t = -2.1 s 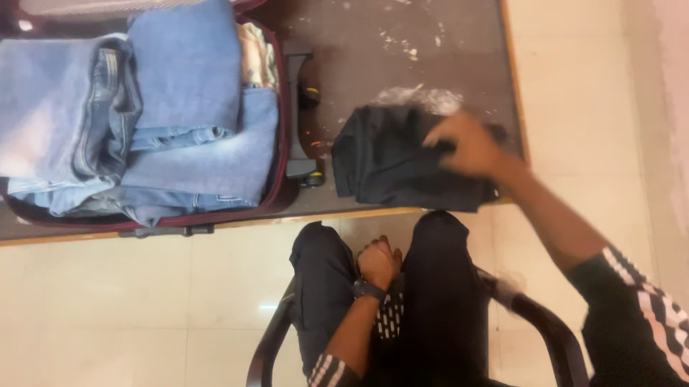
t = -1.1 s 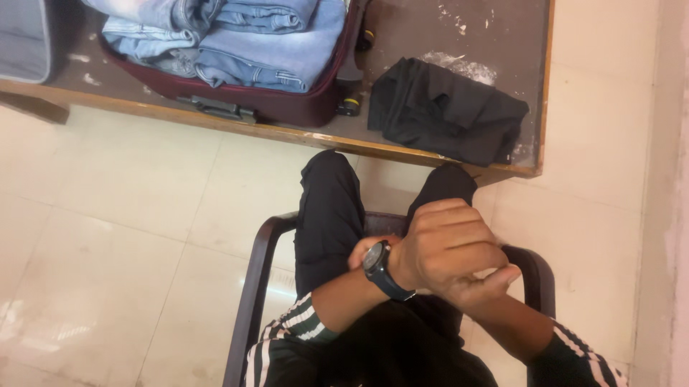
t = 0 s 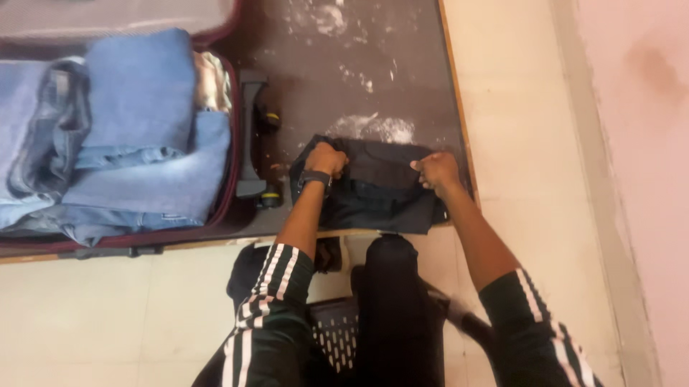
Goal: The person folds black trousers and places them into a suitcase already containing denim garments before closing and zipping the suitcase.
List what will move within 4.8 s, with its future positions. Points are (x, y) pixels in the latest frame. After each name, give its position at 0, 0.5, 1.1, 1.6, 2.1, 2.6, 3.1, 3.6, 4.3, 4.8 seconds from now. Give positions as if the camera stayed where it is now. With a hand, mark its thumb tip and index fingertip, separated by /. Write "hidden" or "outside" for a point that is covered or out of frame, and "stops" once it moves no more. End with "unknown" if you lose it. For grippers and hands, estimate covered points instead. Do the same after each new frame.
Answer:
black trousers: (372, 185) (377, 186) (388, 195) (317, 243) (123, 169) (112, 159) stops
left hand: (346, 155)/(338, 160) (350, 163)/(345, 137) (352, 175)/(354, 151) (231, 254)/(234, 210) unknown
right hand: (410, 161)/(419, 166) (392, 186)/(403, 152) (419, 194)/(416, 165) (374, 223)/(358, 178) (127, 116)/(103, 57) (134, 184)/(109, 146) (358, 345)/(350, 326) (381, 367)/(368, 340) (326, 241)/(340, 242) (299, 238)/(305, 247)

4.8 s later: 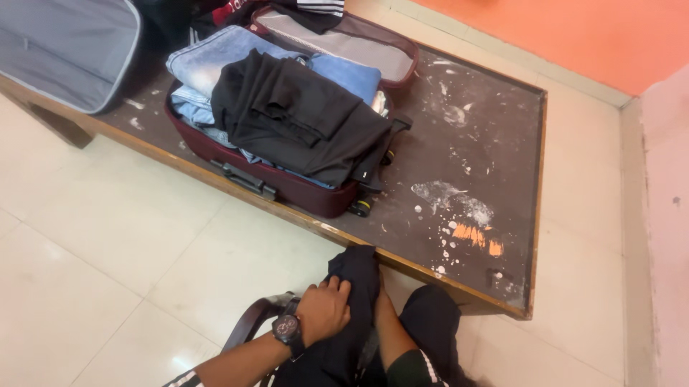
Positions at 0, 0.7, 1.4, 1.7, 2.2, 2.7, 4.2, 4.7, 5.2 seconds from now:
left hand: (346, 308)/(342, 292) (359, 261)/(336, 255) (347, 257)/(338, 258) (348, 258)/(338, 262) (357, 139)/(342, 129) (348, 138)/(323, 99) (366, 138)/(354, 98) (362, 149)/(348, 107) (361, 116)/(343, 104)
right hand: (360, 253)/(354, 269) (378, 292)/(388, 283) (419, 360)/(416, 331) (417, 349)/(415, 324) (415, 343)/(415, 327) (417, 338)/(419, 327) (401, 336)/(404, 322) (409, 344)/(411, 327) (411, 346)/(411, 332)

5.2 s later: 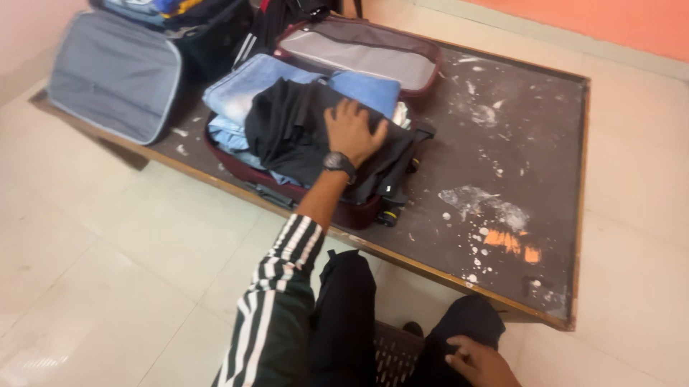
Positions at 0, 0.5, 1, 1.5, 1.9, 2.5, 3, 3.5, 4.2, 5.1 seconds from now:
maroon suitcase: (312, 140) (312, 140) (312, 140) (312, 140) (312, 140) (312, 140) (312, 140) (312, 140) (324, 136) (317, 112)
left hand: (383, 124)/(364, 113) (367, 129)/(348, 103) (339, 105)/(322, 81) (331, 114)/(310, 89) (331, 115)/(311, 88) (330, 122)/(311, 94) (334, 119)/(313, 97) (326, 132)/(312, 90) (335, 133)/(316, 95) (312, 141)/(303, 118)
right hand: (450, 359)/(451, 344) (447, 361)/(449, 342) (448, 356)/(450, 341) (451, 361)/(454, 346) (450, 355)/(452, 340) (449, 351)/(451, 336) (450, 353)/(451, 336) (458, 218)/(456, 220) (430, 83)/(440, 76) (398, 181)/(413, 163)

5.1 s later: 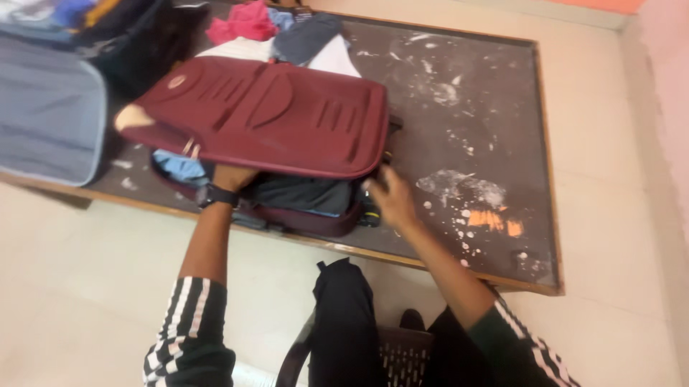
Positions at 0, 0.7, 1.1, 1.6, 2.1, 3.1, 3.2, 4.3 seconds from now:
maroon suitcase: (267, 129) (268, 144) (262, 142) (286, 136) (404, 160) (450, 144) (446, 145) (426, 140)
left hand: (267, 156)/(252, 132) (271, 183)/(276, 186) (262, 183)/(259, 198) (300, 174)/(295, 189) (424, 186)/(408, 198) (338, 157)/(330, 150) (344, 164)/(341, 154) (354, 137)/(351, 114)
right hand: (367, 183)/(378, 161) (329, 195)/(355, 165) (361, 208)/(397, 194) (403, 174)/(401, 173) (514, 180)/(503, 181) (457, 198)/(454, 167) (457, 194)/(448, 170) (409, 175)/(417, 171)

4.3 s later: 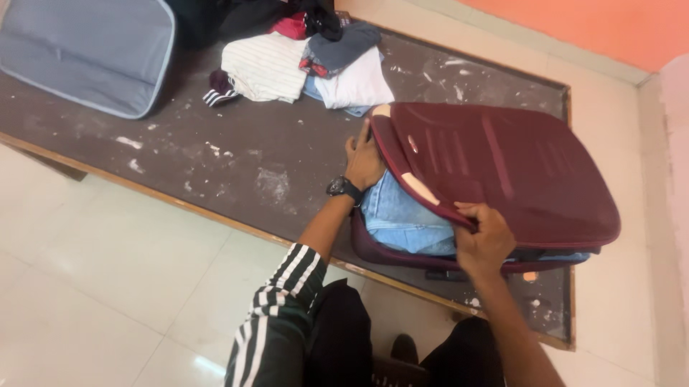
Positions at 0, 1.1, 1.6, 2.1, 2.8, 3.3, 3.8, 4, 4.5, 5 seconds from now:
maroon suitcase: (484, 183) (492, 181) (491, 181) (498, 191) (509, 198) (506, 203) (511, 206) (500, 205) (481, 190) (484, 189)
left hand: (387, 155)/(387, 131) (377, 105)/(381, 100) (353, 122)/(350, 124) (351, 181)/(352, 181) (372, 242)/(367, 241) (378, 239)/(371, 244) (408, 275)/(397, 278) (428, 282)/(417, 290) (458, 275)/(447, 280) (465, 270)/(453, 275)
right hand: (453, 210)/(462, 207) (439, 228)/(440, 231) (437, 234)/(439, 232) (437, 244)/(439, 237) (437, 246)/(440, 238) (436, 247)/(442, 238) (437, 266)/(445, 245) (438, 284)/(441, 262) (491, 263)/(496, 267) (502, 255)/(547, 253)

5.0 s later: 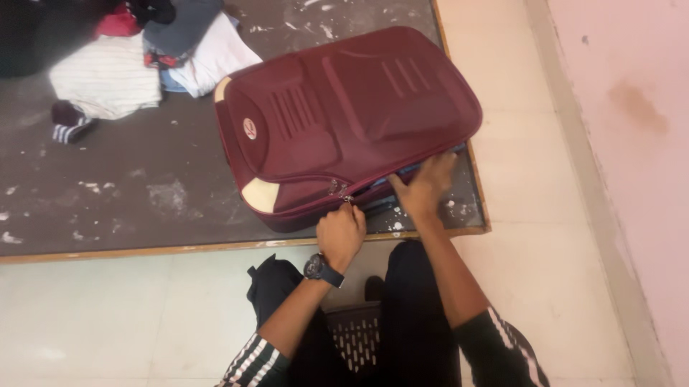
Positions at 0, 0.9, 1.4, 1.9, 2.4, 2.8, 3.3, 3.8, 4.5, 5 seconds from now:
maroon suitcase: (344, 127) (344, 126) (337, 128) (337, 120) (340, 120) (316, 137) (319, 119) (312, 128) (302, 110) (309, 111)
left hand: (357, 206)/(352, 215) (363, 212)/(360, 201) (353, 197)/(349, 186) (288, 202)/(255, 190) (246, 174)/(222, 176) (192, 138)/(185, 132) (275, 154)/(243, 148) (331, 184)/(289, 183) (265, 149)/(237, 135) (264, 193)/(257, 179)
right hand: (393, 178)/(427, 160) (367, 188)/(374, 196) (459, 152)/(464, 163) (465, 121)/(468, 114) (453, 133)/(457, 138) (388, 209)/(413, 203) (359, 207)/(396, 194) (425, 93)/(440, 76) (379, 125)/(409, 115) (365, 168)/(400, 141)

